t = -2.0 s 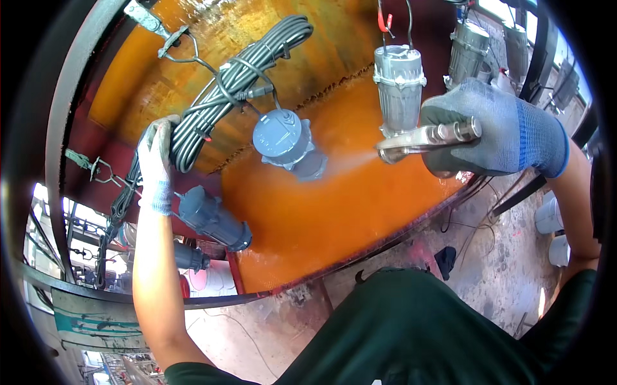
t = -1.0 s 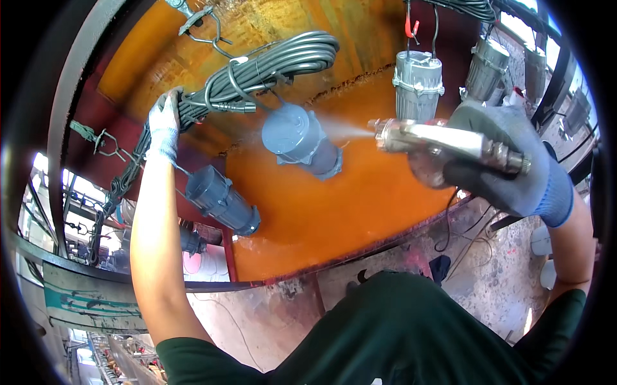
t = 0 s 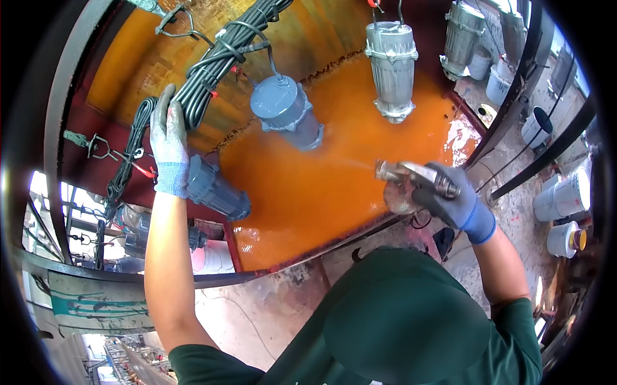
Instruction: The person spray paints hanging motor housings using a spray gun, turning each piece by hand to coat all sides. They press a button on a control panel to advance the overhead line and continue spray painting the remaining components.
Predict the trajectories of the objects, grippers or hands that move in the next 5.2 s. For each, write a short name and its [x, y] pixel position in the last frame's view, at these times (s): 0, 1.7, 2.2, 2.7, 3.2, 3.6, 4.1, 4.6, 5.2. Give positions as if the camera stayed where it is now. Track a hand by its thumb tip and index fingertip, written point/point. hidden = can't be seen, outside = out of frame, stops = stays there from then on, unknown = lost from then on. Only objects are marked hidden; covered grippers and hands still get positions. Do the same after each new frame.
metal spray gun: [410, 180] [425, 47] [352, 100] [324, 21] [343, 1] [410, 57] [419, 160] [405, 167] [441, 192]
motor housing with coiled cable: [286, 113] [299, 104] [261, 121] [260, 110] [279, 115] [283, 128] [291, 124] stops
left hand: [174, 103]/[171, 88] [155, 120]/[162, 108] [162, 130]/[164, 115] [172, 127]/[170, 115] [160, 94]/[163, 100] [156, 95]/[159, 98] [173, 137]/[162, 131] [330, 303]/[332, 302] [338, 251]/[322, 238]
right hand: [420, 187]/[419, 171] [428, 67]/[406, 55] [375, 107]/[370, 81] [332, 51]/[346, 43] [349, 18]/[351, 18] [418, 77]/[411, 68] [422, 172]/[419, 163] [404, 177]/[400, 171] [436, 193]/[429, 184]

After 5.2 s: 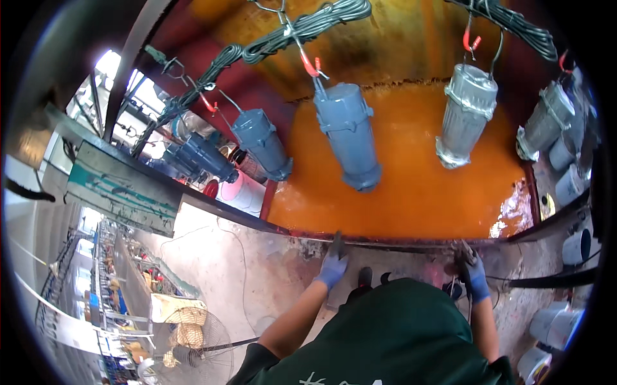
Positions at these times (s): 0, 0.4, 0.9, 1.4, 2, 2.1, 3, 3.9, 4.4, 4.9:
metal spray gun: [464, 258] [480, 280] [484, 271] [495, 250] [465, 195] [448, 215] [492, 244] [486, 234] [491, 232] [521, 222]
motor housing with coiled cable: [348, 135] [333, 140] [320, 102] [316, 149] [330, 109] [332, 104] [432, 141] stops
motor housing with coiled cable: [467, 115] [467, 115] [467, 115] [467, 115] [467, 115] [467, 115] [472, 115] [496, 125] [496, 122] [520, 137]
left hand: [346, 255]/[339, 236] [377, 32]/[367, 10] [373, 14]/[352, 3] [333, 32]/[322, 31] [246, 70]/[252, 63] [242, 76]/[246, 68] unknown
right hand: [459, 256]/[458, 244] [478, 276]/[476, 271] [481, 270]/[482, 260] [487, 251]/[484, 238] [461, 209]/[462, 204] [450, 222]/[451, 215] [486, 252]/[487, 246] [481, 242]/[482, 241] [493, 237]/[496, 237] [514, 232]/[515, 234]

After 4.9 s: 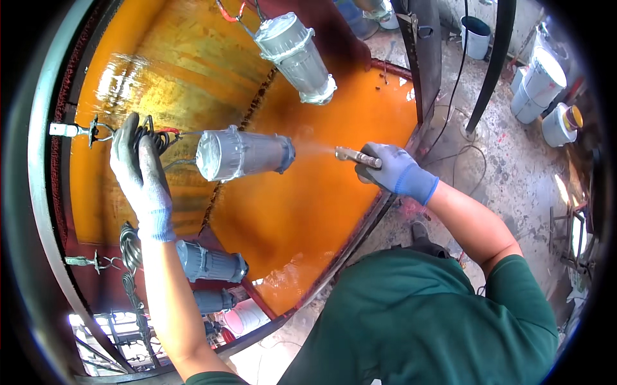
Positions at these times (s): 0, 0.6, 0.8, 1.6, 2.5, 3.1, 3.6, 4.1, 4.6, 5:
metal spray gun: [358, 158] [343, 152] [340, 160] [352, 167] [343, 135] [379, 169] [352, 156] [352, 154] [374, 186] [375, 167]
motor housing with coiled cable: [244, 155] [237, 161] [236, 163] [243, 151] [243, 151] [264, 142] [243, 144] [241, 146] [257, 141] [255, 144]
left hand: [142, 142]/[130, 118] [128, 217]/[121, 205] [142, 227]/[127, 216] [329, 314]/[326, 314] [279, 279]/[272, 276] [119, 194]/[115, 188] [130, 198]/[124, 194] [134, 201]/[124, 199] [131, 208]/[124, 201] [130, 208]/[123, 201]
right hand: [360, 175]/[366, 169] [347, 166]/[353, 161] [347, 175]/[353, 170] [357, 175]/[363, 170] [345, 149]/[351, 147] [386, 174]/[388, 167] [359, 171]/[360, 159] [357, 172]/[359, 159] [384, 190]/[384, 178] [379, 185]/[383, 174]

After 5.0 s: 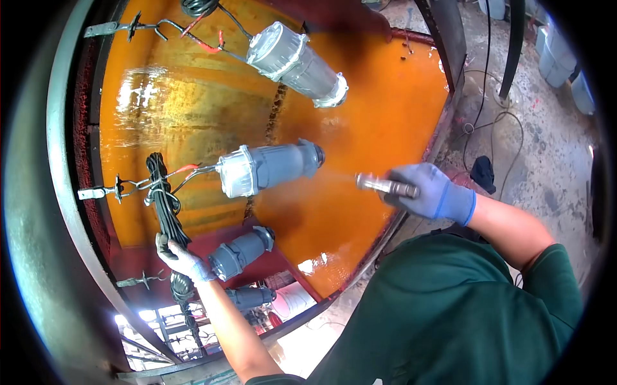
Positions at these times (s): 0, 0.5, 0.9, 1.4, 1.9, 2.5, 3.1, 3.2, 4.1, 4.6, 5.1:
metal spray gun: [386, 186] [378, 201] [359, 179] [386, 197] [390, 170] [373, 184] [378, 183] [377, 194] [383, 180] [379, 172] [364, 146]
motor housing with coiled cable: [269, 167] [263, 175] [268, 175] [278, 175] [272, 176] [271, 174] [273, 185] [274, 182] [277, 164] [278, 158] [274, 150]
left hand: [168, 240]/[161, 235] [166, 243]/[161, 236] [164, 238]/[157, 229] [165, 229]/[159, 219] [161, 224]/[159, 216] [148, 146]/[129, 137] [159, 123]/[157, 120] [160, 120]/[159, 117] [153, 143]/[153, 136] [156, 166]/[153, 159] [159, 201]/[154, 194]
right hand: [390, 205]/[393, 192] [383, 204]/[389, 194] [365, 195]/[367, 181] [394, 195]/[397, 185] [395, 188]/[398, 181] [381, 192]/[382, 184] [383, 196]/[386, 189] [384, 204]/[387, 196] [388, 182]/[389, 178] [383, 173]/[385, 168] [368, 160]/[370, 155]

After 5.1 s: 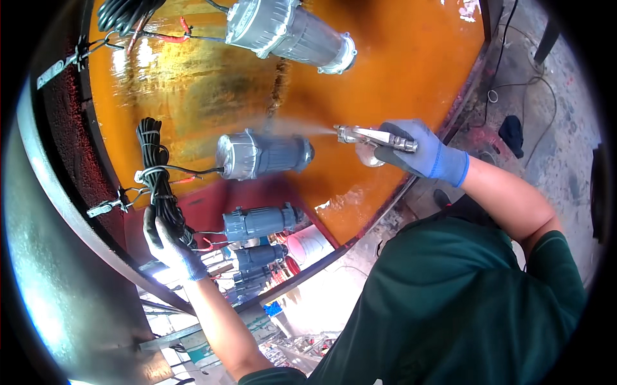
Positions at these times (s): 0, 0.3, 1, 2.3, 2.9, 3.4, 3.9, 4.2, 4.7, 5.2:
metal spray gun: [374, 141] [373, 143] [391, 158] [403, 140] [381, 161] [361, 109] [386, 125] [373, 125] [193, 144] [191, 150]
left hand: [157, 218]/[151, 208] [162, 227]/[156, 218] [168, 239]/[163, 230] [141, 192]/[147, 177] [140, 156]/[147, 138] [145, 207]/[154, 184] [170, 238]/[169, 228] [177, 234]/[173, 226] [182, 226]/[175, 221] [178, 233]/[165, 237]
right hand: [378, 161]/[381, 153] [379, 164]/[382, 155] [397, 171]/[400, 160] [410, 155]/[410, 146] [390, 164]/[393, 154] [372, 132]/[376, 122] [389, 119]/[394, 111] [379, 125]/[382, 115] [216, 167]/[210, 149] [205, 170]/[196, 149]

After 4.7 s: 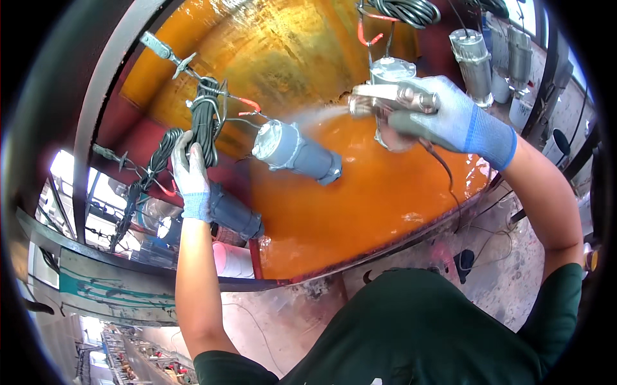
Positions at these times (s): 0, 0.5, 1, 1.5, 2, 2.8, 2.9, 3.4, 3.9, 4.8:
metal spray gun: [390, 106] [381, 105] [379, 111] [394, 86] [432, 130] [372, 147] [374, 142] [348, 148] [333, 139] [294, 139]
motor housing with coiled cable: [296, 152] [290, 157] [278, 160] [278, 160] [278, 160] [278, 160] [278, 160] [271, 151] [272, 153] [258, 156]
left hand: [195, 145]/[190, 134] [168, 150]/[151, 142] [195, 183]/[185, 168] [189, 322]/[177, 325] [149, 323]/[137, 330] [140, 258]/[121, 247] [159, 215]/[143, 193] [189, 144]/[182, 128] [162, 138]/[149, 125] [175, 143]/[175, 127]
right hand: [398, 131]/[386, 118] [383, 124]/[372, 107] [385, 119]/[369, 100] [413, 91]/[395, 77] [431, 130]/[417, 114] [389, 157]/[355, 131] [384, 156]/[344, 132] [355, 154]/[346, 143] [345, 160]/[342, 141] [306, 169]/[310, 155]

